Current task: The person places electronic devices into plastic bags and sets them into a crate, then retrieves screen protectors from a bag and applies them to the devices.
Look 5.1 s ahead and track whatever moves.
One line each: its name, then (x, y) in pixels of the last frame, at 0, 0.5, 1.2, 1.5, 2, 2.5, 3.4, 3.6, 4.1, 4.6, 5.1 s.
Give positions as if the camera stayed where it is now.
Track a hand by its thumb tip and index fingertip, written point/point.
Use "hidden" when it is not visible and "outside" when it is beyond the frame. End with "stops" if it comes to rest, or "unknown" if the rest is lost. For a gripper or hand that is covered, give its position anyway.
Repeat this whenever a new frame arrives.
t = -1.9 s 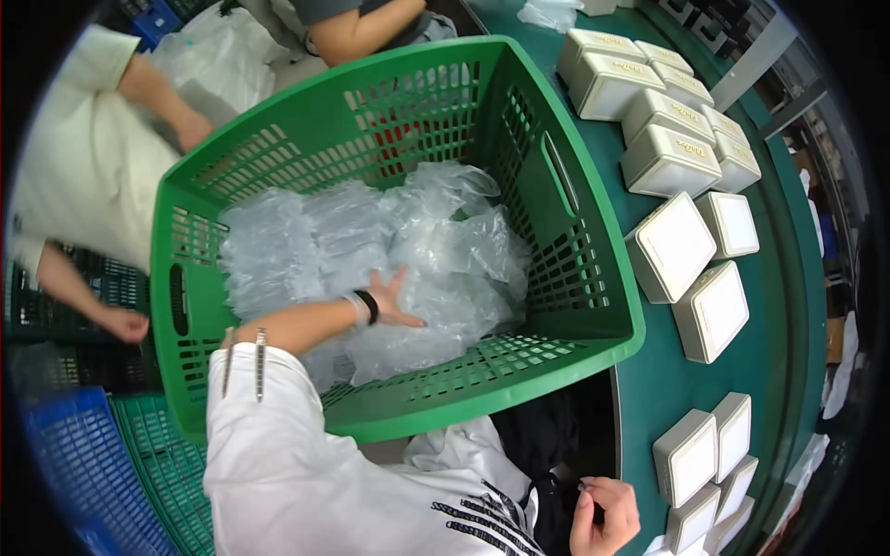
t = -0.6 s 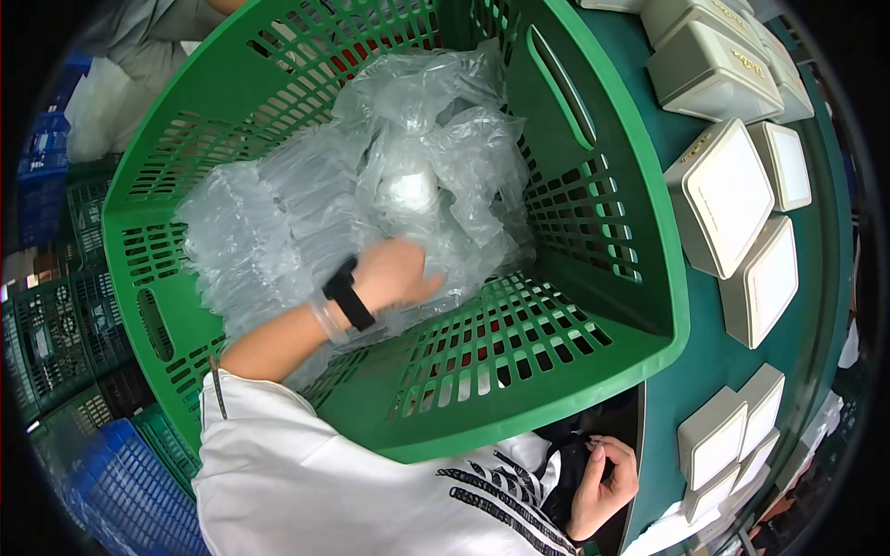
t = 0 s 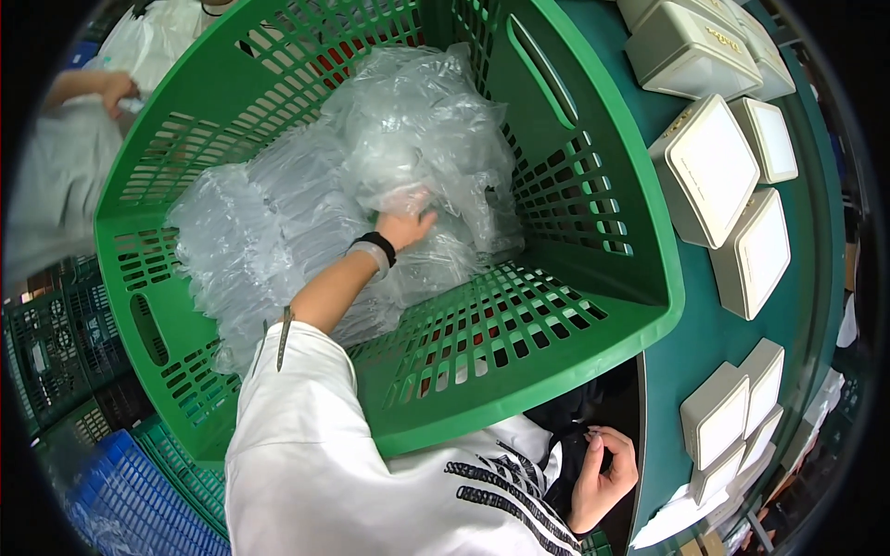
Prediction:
bundle of bagged clear covers: (438, 264) (441, 245) (446, 247) (451, 243) (447, 315) (616, 365) hidden hidden (599, 446) (709, 486) (804, 466)
bundle of bagged clear covers: (296, 167) (296, 167) (296, 167) (296, 167) (296, 167) (296, 167) (305, 169) (297, 169) (314, 187) outside (849, 350)
left hand: (437, 222)/(422, 186) (420, 269)/(411, 236) (425, 294)/(416, 268) (419, 270)/(440, 197) (415, 390)/(369, 152) (229, 151)/(280, 121) (287, 162)/(262, 146) (284, 165)/(258, 146) (315, 168)/(296, 145) (146, 65)/(128, 11) unknown
right hand: (600, 436)/(598, 441) (591, 429)/(591, 431) (596, 447)/(595, 447) (595, 446)/(594, 445) (537, 554)/(619, 458) (660, 406)/(670, 343) unknown

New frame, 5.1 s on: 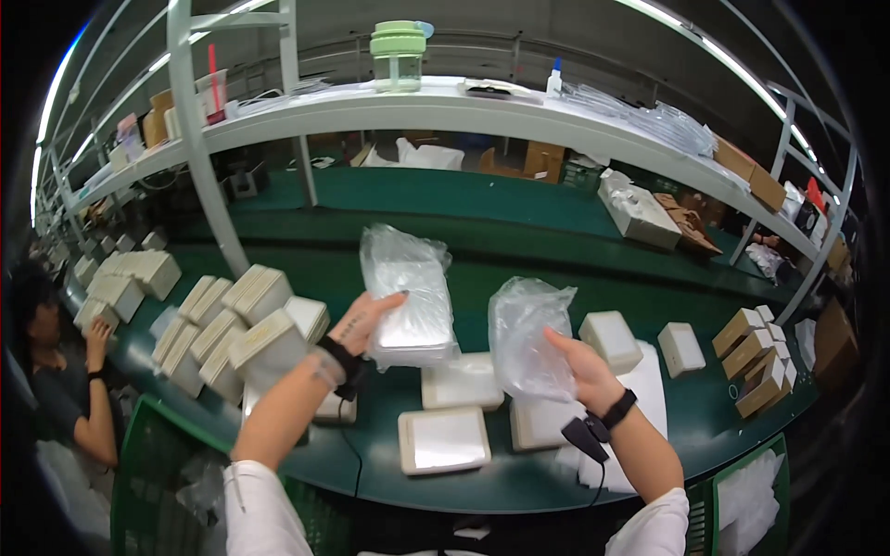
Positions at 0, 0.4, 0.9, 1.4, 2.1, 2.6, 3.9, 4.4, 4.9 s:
bundle of bagged clear covers: (531, 338) (466, 297) (463, 305) stops
bundle of bagged clear covers: (409, 296) (464, 307) (462, 313) stops
thin plastic bag: hidden hidden hidden (457, 308) (452, 371) (484, 509) (487, 454) (485, 537) (371, 547)
clear plastic screen cover: hidden hidden hidden hidden (455, 369) (495, 488) (493, 434) (506, 506) (487, 510)
clear plastic screen cover: hidden hidden hidden hidden (455, 372) (494, 490) (493, 435) (506, 508) (487, 512)
left hand: (403, 294)/(412, 292) (442, 287)/(454, 298) (450, 297)/(425, 306) (434, 327)/(426, 332) (403, 398)/(417, 389) (457, 543)/(478, 520) (469, 489)/(471, 468) outside/(481, 544) (311, 555)/(310, 548)
right hand: (548, 330)/(529, 334) (473, 280)/(474, 283) (472, 295)/(486, 294) (461, 368)/(482, 344) (511, 475)/(530, 409) outside/(429, 534) (508, 543)/(497, 537) outside/(466, 540) (543, 504)/(534, 482)

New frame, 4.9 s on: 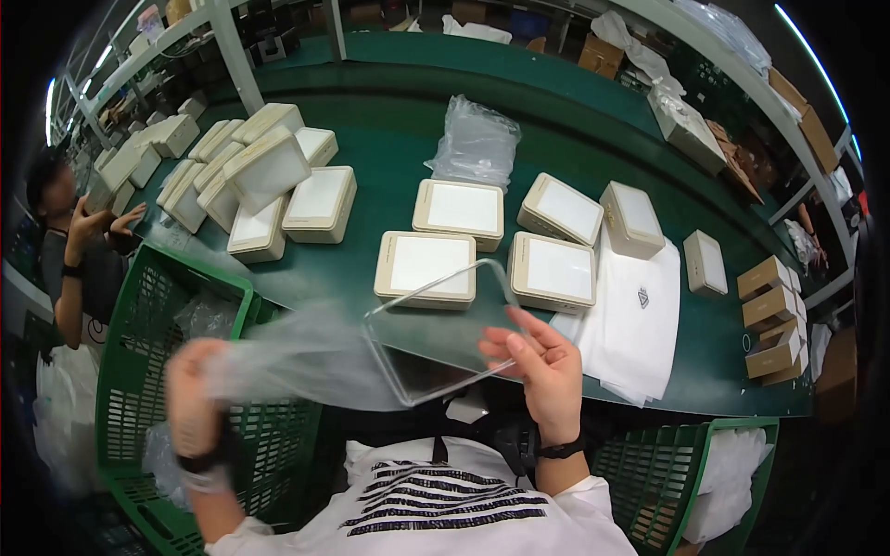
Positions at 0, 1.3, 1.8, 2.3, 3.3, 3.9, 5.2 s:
clear plastic screen cover: (442, 331) (435, 378) (413, 375) (571, 369) (567, 267) (544, 266) (596, 305)
clear plastic screen cover: (442, 334) (448, 354) (416, 350) (406, 344) (436, 343) (500, 306) hidden
left hand: (228, 358)/(231, 351) (390, 338)/(480, 339) (399, 354)/(423, 321) (382, 362)/(406, 323) (395, 373)/(444, 330) (481, 339)/(508, 255) (558, 381)/(563, 333)
right hand: (514, 337)/(509, 309) (501, 330)/(499, 288) (433, 424)/(482, 336) (553, 400)/(583, 269) (567, 293)/(579, 206) (543, 279)/(536, 203) (607, 352)/(604, 299)

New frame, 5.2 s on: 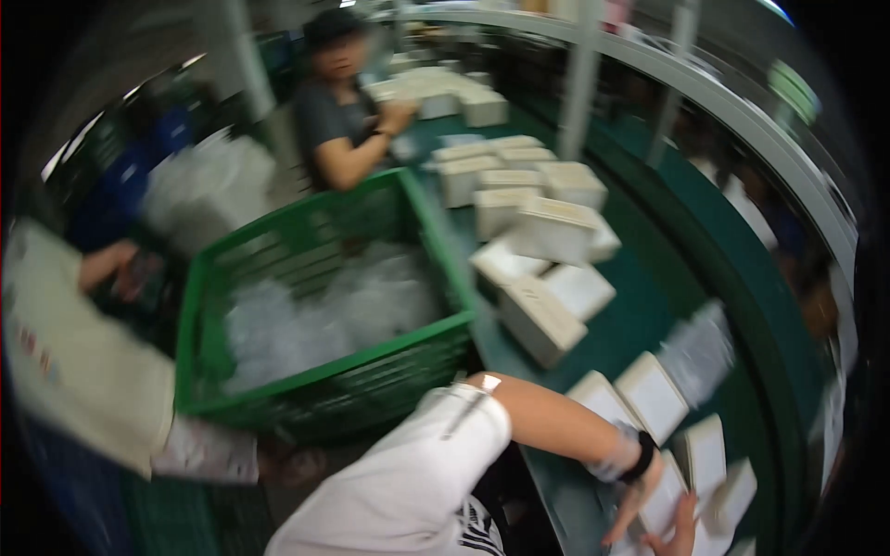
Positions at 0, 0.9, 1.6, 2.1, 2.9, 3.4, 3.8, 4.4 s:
clear plastic screen cover: (663, 498) hidden hidden (654, 449) stops
clear plastic screen cover: hidden hidden (75, 429) (573, 341) (679, 431) (768, 392) (712, 390) (711, 394)
cream device with white screen: (702, 452) (702, 452) (702, 452) (702, 452) (702, 452) (702, 452) (702, 452) (715, 392)
left hand: (609, 533)/(635, 504) outside/(583, 522) (77, 463)/(84, 426) (491, 304)/(602, 318) (640, 382)/(699, 461) (672, 441)/(678, 492) (689, 383)/(689, 367) (681, 379)/(713, 357)
right hand: (646, 537)/(676, 499) (638, 528)/(670, 489) (639, 519)/(676, 470) (653, 523)/(697, 473) (724, 465)/(689, 393) (750, 419)/(766, 385) (696, 411)/(724, 382) (698, 424)/(729, 383)

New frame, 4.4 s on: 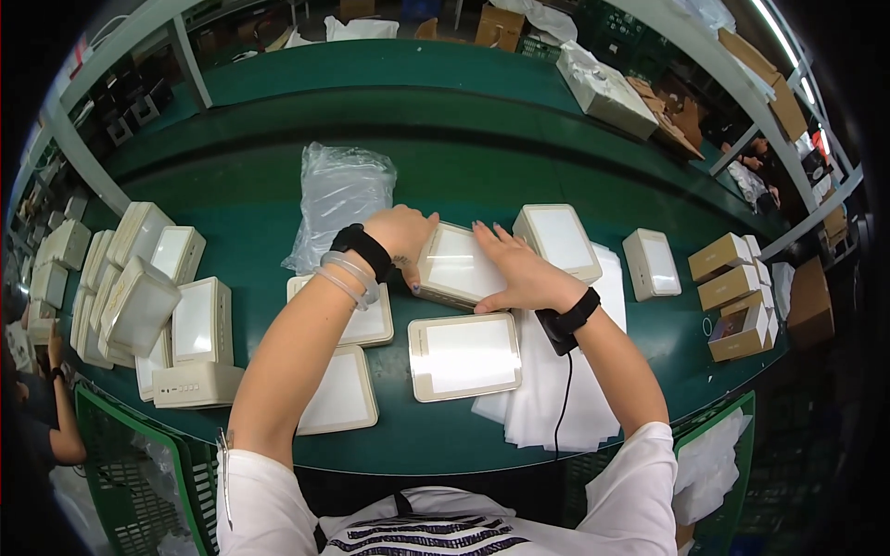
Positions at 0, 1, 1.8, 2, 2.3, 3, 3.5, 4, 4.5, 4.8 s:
bundle of bagged clear covers: (343, 199) (343, 199) (343, 199) (343, 199) (343, 199) (343, 199) (343, 199) (333, 211) (316, 243) (316, 243)
bundle of bagged clear covers: (343, 208) (343, 208) (343, 208) (343, 208) (343, 208) (343, 208) (343, 208) (334, 222) (318, 256) (318, 256)
thin plastic bag: hidden hidden hidden hidden hidden hidden hidden (326, 211) (229, 244) (148, 314)
clear plastic screen cover: (464, 356) (464, 356) (469, 193) (457, 208) stops
clear plastic screen cover: (463, 263) (469, 228) hidden hidden hidden hidden hidden hidden hidden hidden
clear plastic screen cover: hidden hidden hidden hidden hidden hidden hidden hidden (230, 248) (148, 314)
clear plastic screen cover: hidden hidden hidden hidden hidden hidden hidden hidden (232, 252) (150, 318)
cream device with white screen: (331, 391) (331, 391) (331, 391) (331, 391) (326, 391) (433, 426) stops
cream device with white screen: (342, 309) (342, 309) (342, 309) (342, 309) (342, 309) (330, 314) (450, 331) stops
cream device with white screen: (464, 357) (464, 357) (468, 202) (457, 215) stops
cream device with white screen: (462, 267) (463, 229) (451, 247) stops
left hand: (404, 290)/(430, 216) (411, 384)/(402, 326) (337, 533)/(330, 489) (295, 512)/(272, 471) (279, 459)/(243, 423) (265, 368)/(250, 344) (372, 316)/(336, 277) (366, 232)/(312, 204) (252, 264)/(214, 231) (158, 348)/(132, 315)
right hand: (480, 311)/(478, 226) (476, 266)/(475, 197) (462, 266)/(431, 178) (442, 261)/(427, 187) (339, 440)/(341, 377) (385, 377)/(397, 320) (483, 382)/(490, 334) (519, 402)/(528, 352) (495, 395)/(504, 334) (428, 435)/(424, 361)

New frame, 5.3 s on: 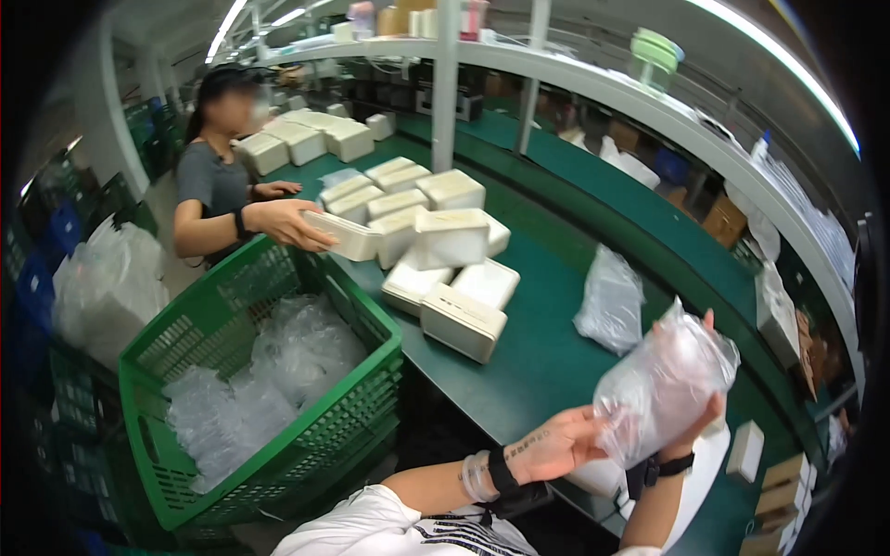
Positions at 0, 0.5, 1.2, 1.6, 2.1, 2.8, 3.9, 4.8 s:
thin plastic bag: (665, 385) (581, 392) hidden hidden hidden hidden hidden hidden
clear plastic screen cover: (667, 382) (623, 358) (620, 394) (592, 435) (594, 430) (666, 402) (636, 370) (640, 381)
clear plastic screen cover: (665, 385) (621, 359) (618, 396) (589, 437) (589, 427) (555, 379) (605, 385) (614, 391)
left hand: (601, 412)/(619, 401) (567, 400)/(576, 385) (300, 306)/(293, 282) (552, 401)/(606, 446) (577, 475)/(580, 404) (560, 390)/(556, 370) (602, 395)/(608, 360) (606, 410)/(613, 367)
right hand: (704, 392)/(675, 328) (683, 366)/(668, 344) (660, 392)/(653, 373) (625, 431)/(628, 390) (580, 469)/(612, 407) (707, 401)/(658, 376) (630, 401)/(640, 349) (654, 407)/(669, 361)

